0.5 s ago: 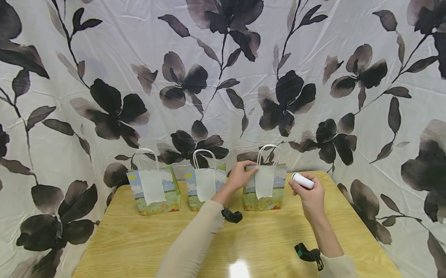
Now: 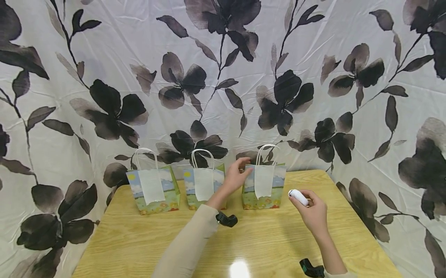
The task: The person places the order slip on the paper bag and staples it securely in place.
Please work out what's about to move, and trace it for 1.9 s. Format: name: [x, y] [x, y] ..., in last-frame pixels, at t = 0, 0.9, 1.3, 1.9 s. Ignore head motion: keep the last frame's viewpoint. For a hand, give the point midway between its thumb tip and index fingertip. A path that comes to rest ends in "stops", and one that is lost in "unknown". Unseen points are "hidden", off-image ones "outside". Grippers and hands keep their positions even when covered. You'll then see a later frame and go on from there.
small white stapler: [299, 198] [300, 213] [301, 217] [300, 219]
left hand: [246, 163] [221, 210] [193, 236] [184, 248]
right hand: [285, 194] [288, 211] [289, 216] [288, 217]

